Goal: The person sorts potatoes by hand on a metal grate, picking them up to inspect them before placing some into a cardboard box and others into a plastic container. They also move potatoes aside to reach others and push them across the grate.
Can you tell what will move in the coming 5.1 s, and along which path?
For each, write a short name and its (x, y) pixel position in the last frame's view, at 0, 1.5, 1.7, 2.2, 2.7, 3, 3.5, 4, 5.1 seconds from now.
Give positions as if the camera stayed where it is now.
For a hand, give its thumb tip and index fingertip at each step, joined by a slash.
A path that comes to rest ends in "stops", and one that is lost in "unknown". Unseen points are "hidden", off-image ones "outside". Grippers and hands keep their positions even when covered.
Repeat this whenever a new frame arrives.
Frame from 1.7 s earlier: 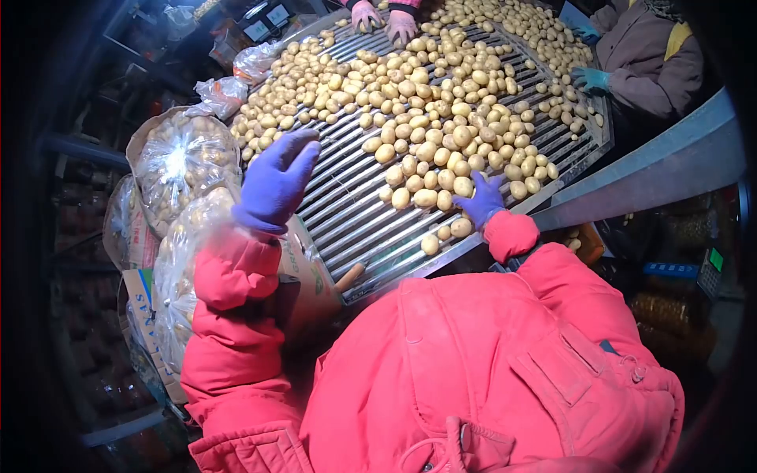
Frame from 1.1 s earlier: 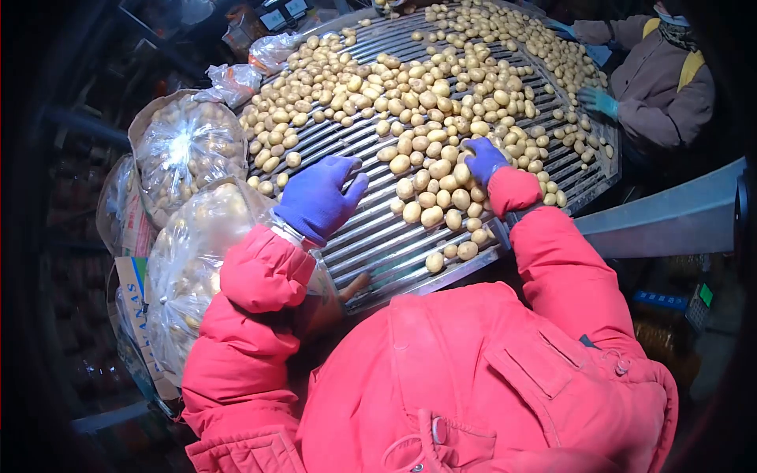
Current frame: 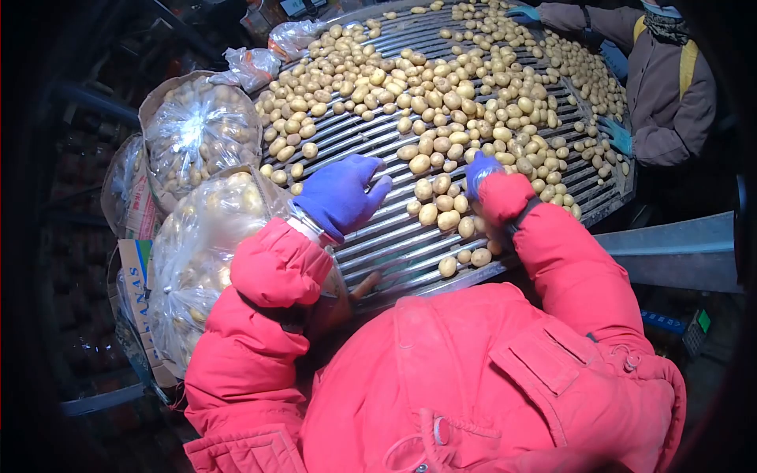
handful of yellow potatoes: hidden (488, 209) (520, 253) (550, 320) (656, 276) hidden hidden hidden hidden
left hand: (386, 186)/(380, 169) (397, 192)/(393, 178) (396, 194)/(393, 179) (393, 198)/(397, 190) (385, 194)/(388, 185) (391, 198)/(389, 188) (389, 205)/(384, 189) stops
right hand: (468, 190)/(469, 172) (481, 213)/(478, 191) (524, 244)/(500, 243) (555, 309)/(545, 310) (651, 289)/(654, 285) (541, 306)/(534, 300) (519, 223)/(527, 208) (475, 245)/(475, 219) (476, 249)/(477, 229)

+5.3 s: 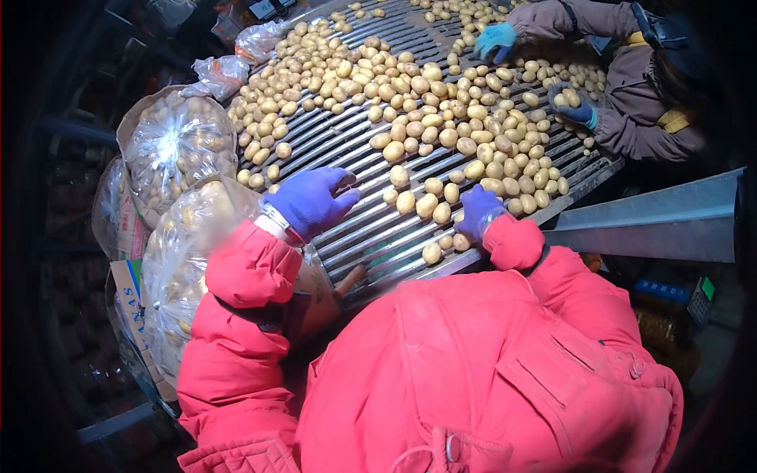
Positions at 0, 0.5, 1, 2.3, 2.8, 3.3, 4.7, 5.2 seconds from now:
handful of yellow potatoes: hidden (479, 201) (471, 196) (461, 210) (564, 290) hidden hidden hidden
right hand: (457, 226)/(464, 205) (473, 214)/(479, 201) (469, 204)/(477, 189) (454, 226)/(460, 203) (579, 272)/(562, 277) (568, 273)/(562, 276) (467, 178)/(457, 188) (450, 188)/(444, 184)

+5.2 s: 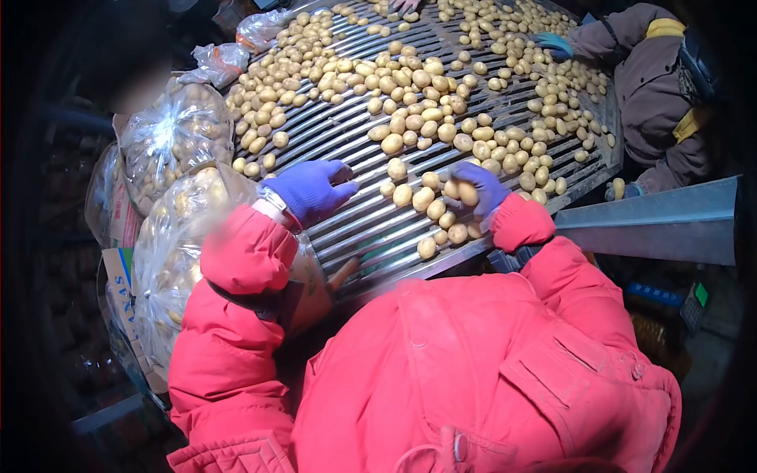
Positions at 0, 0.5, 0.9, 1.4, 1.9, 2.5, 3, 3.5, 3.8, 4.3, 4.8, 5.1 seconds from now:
handful of yellow potatoes: (462, 192) (435, 184) (403, 207) (484, 203) hidden hidden hidden hidden hidden hidden hidden hidden
right hand: (449, 182)/(443, 178) (427, 207)/(422, 193) (407, 226)/(405, 215) (491, 184)/(460, 195) (599, 270)/(588, 265) (492, 259)/(489, 260) (430, 252)/(427, 236) (415, 199)/(404, 188) (395, 193)/(391, 176) (482, 137)/(491, 122) (458, 97)/(462, 89) (422, 81)/(415, 71)

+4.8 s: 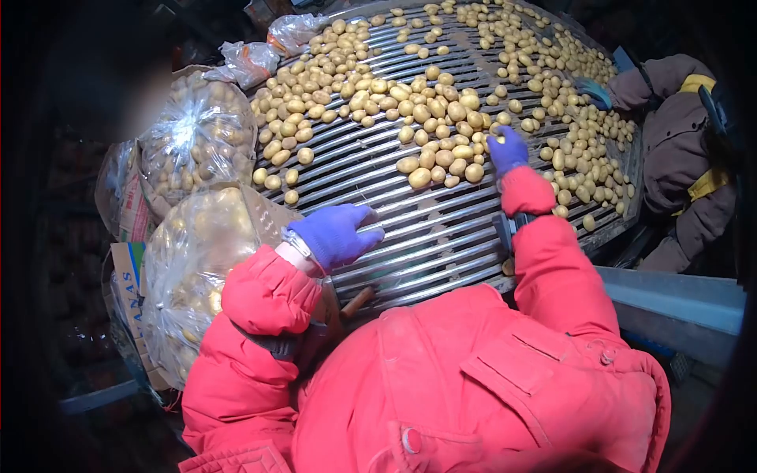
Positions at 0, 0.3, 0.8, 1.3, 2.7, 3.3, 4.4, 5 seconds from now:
handful of large potatoes: hidden hidden hidden (432, 165) (423, 196) (452, 219) (439, 245) (471, 267)
left hand: (379, 238)/(373, 220) (377, 234)/(367, 217) (373, 231)/(365, 214) (374, 231)/(365, 215) (377, 232)/(369, 221) (376, 234)/(370, 218) (425, 265)/(444, 227) (399, 214)/(407, 194)
right hand: (492, 138)/(497, 130) (458, 116)/(451, 103) (470, 145)/(462, 135) (439, 168)/(435, 150) (426, 214)/(426, 197) (437, 215)/(431, 209) (458, 195)/(417, 207) (486, 252)/(461, 229)

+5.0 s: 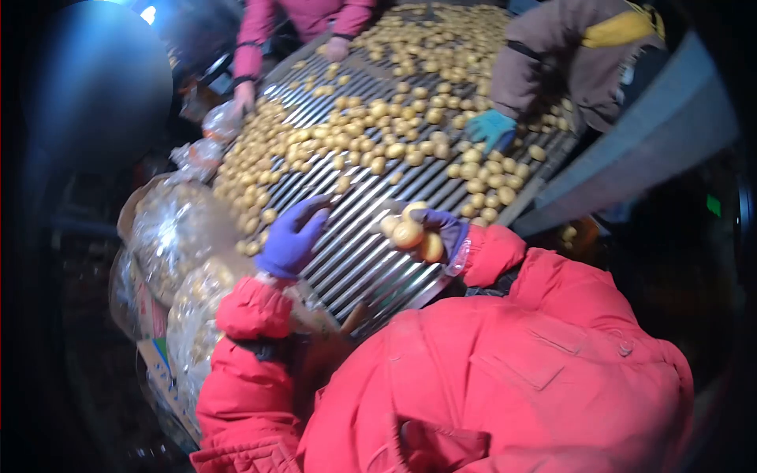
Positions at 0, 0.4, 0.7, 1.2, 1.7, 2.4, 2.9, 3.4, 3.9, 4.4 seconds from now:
handful of large potatoes: (409, 233) (511, 282) (546, 286) hidden hidden hidden hidden hidden hidden hidden
pile of yellow potatoes: (373, 132) (373, 132) (373, 132) (373, 132) (373, 132) (373, 132) (349, 125) (288, 144) (258, 140) (267, 120)
left hand: (323, 215)/(327, 199) (326, 221)/(333, 209) (320, 226)/(327, 215) (320, 228)/(325, 220) (325, 231)/(322, 221) (302, 230)/(292, 219) (305, 232)/(295, 220) (302, 234)/(294, 224) (304, 232)/(290, 219) (296, 231)/(287, 221)
right hand: (413, 213)/(387, 207) (513, 272)/(491, 266) (554, 271)/(547, 271) (645, 245)/(640, 244) (507, 288)/(502, 286) (331, 218)/(321, 206) (350, 130)/(343, 124) (268, 204)/(262, 200) (248, 248)/(240, 247) (272, 169)/(265, 158)

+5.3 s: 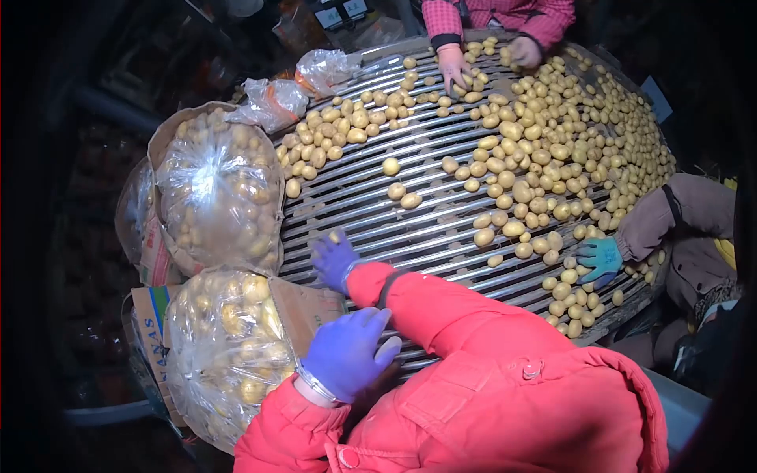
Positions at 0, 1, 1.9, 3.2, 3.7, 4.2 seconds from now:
pile of yellow potatoes: (520, 160) (573, 178) (599, 201) (579, 161) (568, 133) (573, 130)
left hand: (397, 345)/(386, 312) (398, 354)/(389, 321) (401, 354)/(391, 322) (406, 355)/(399, 325) stops
right hand: (324, 270)/(316, 259) (547, 199)/(552, 182) (577, 218)/(586, 202) (610, 195)/(626, 184) (458, 150)/(457, 130) (500, 142)/(500, 136)

